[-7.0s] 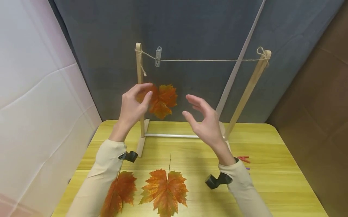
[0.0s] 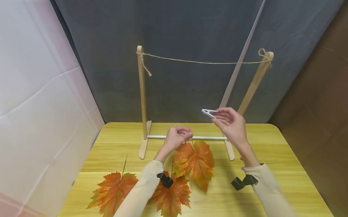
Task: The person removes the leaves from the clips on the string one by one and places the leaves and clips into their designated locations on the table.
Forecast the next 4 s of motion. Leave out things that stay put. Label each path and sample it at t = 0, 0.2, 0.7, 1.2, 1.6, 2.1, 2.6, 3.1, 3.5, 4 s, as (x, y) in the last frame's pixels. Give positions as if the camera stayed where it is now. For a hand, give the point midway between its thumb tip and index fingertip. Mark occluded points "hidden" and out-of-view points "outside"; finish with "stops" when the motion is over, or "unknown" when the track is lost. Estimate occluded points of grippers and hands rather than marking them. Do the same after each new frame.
orange maple leaf: (195, 161) (199, 164) (206, 172) (213, 179) (215, 180) (216, 181) (217, 184) stops
pale gray-white clip: (209, 113) (214, 116) (224, 124) (230, 136) (234, 148) (240, 164) (244, 179) (248, 181) stops
left hand: (184, 133) (189, 137) (196, 145) (204, 151) (205, 153) (205, 156) stops
right hand: (207, 116) (212, 120) (220, 127) (227, 139) (231, 151) (236, 165) (239, 178) (244, 181) (247, 182) (248, 183)

